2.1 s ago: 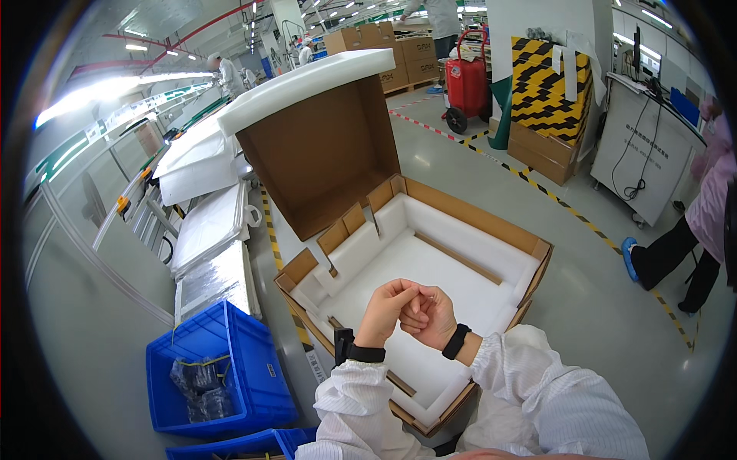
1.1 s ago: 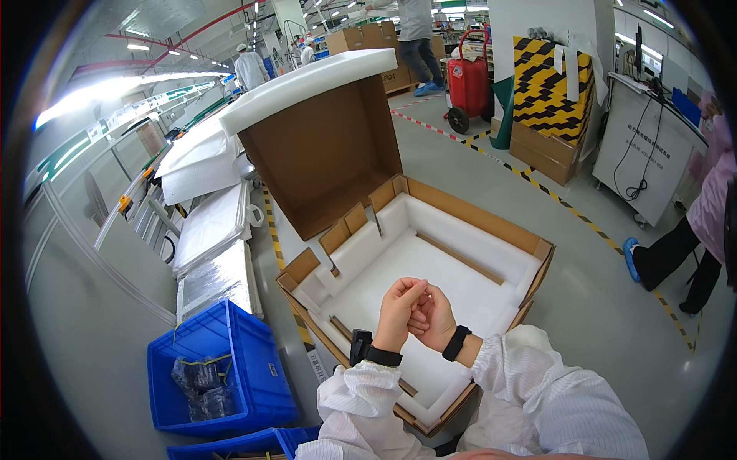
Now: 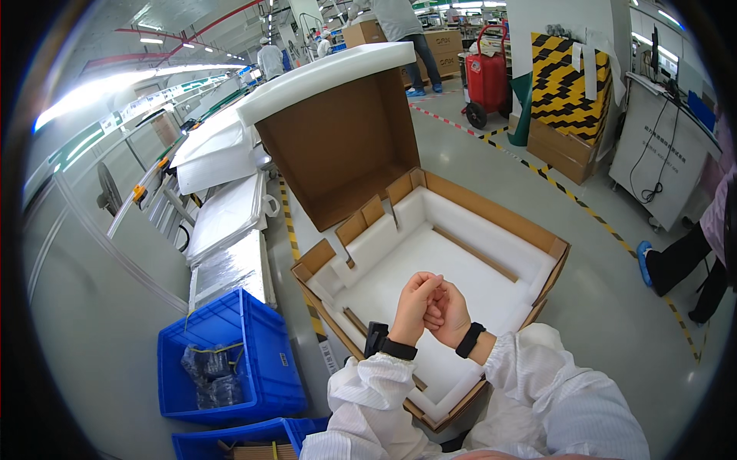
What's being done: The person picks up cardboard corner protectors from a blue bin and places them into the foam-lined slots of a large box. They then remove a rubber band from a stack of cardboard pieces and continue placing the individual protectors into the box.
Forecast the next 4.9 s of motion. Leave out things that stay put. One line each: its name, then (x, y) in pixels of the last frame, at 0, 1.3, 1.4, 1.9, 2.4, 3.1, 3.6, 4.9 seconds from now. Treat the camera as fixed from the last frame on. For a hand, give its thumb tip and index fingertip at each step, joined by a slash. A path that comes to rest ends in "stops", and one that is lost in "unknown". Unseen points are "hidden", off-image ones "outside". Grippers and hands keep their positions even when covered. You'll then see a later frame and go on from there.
left hand: (436, 275)/(434, 280) (444, 276)/(444, 285) (453, 279)/(453, 281) (450, 274)/(450, 273) (446, 274)/(444, 280) (437, 276)/(436, 282) (440, 278)/(438, 285) (426, 284)/(425, 291)
right hand: (440, 280)/(435, 300) (448, 273)/(435, 298) (454, 272)/(439, 294) (451, 273)/(431, 284) (449, 273)/(434, 297) (440, 275)/(426, 295) (443, 276)/(428, 298) (426, 292)/(420, 304)

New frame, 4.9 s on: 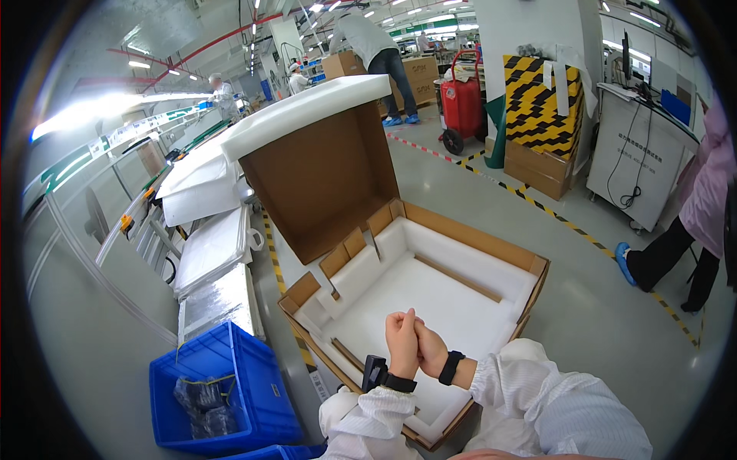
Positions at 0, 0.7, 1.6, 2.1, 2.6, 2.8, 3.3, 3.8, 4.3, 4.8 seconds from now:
left hand: (410, 311)/(410, 317) (412, 308)/(419, 315) (419, 309)/(426, 315) (428, 310)/(434, 325) (413, 313)/(431, 322) (414, 314)/(432, 321) (414, 315)/(431, 321) (418, 314)/(422, 312) stops
right hand: (411, 318)/(406, 330) (421, 311)/(406, 330) (427, 309)/(410, 328) (429, 312)/(413, 329) (418, 313)/(408, 328) stops

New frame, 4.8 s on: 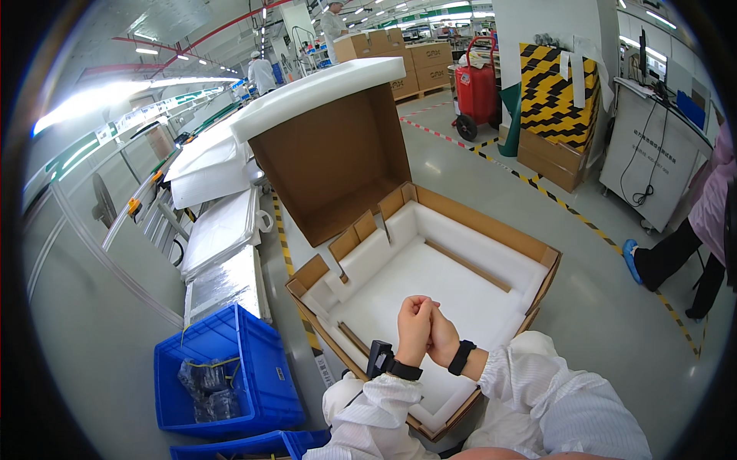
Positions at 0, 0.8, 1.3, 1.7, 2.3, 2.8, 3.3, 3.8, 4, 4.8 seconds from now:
right hand: (431, 302)/(415, 309) (428, 302)/(422, 322) (428, 303)/(425, 323) (434, 298)/(422, 320) stops

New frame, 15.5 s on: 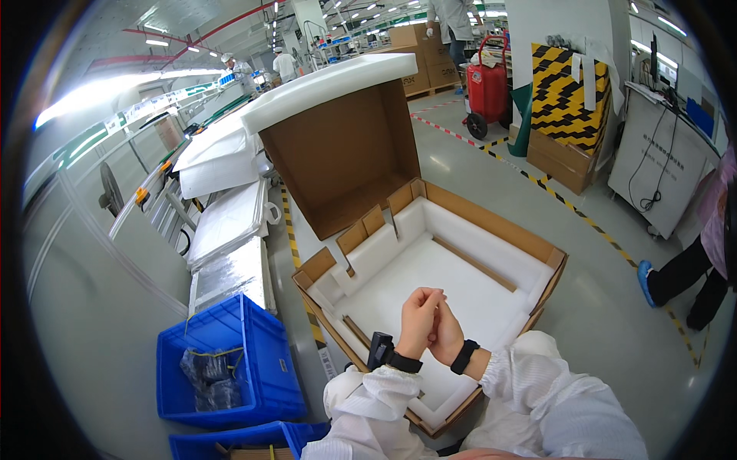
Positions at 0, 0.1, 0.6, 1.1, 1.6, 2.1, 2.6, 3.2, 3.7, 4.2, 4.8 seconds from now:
left hand: (437, 291)/(439, 295) (424, 281)/(427, 282) outside/(380, 449) outside outside outside outside outside outside outside outside
right hand: (439, 295)/(426, 313) (428, 299)/(417, 320) (390, 355)/(389, 365) (388, 412)/(393, 410) (389, 416)/(385, 408) (390, 419)/(386, 411) stops

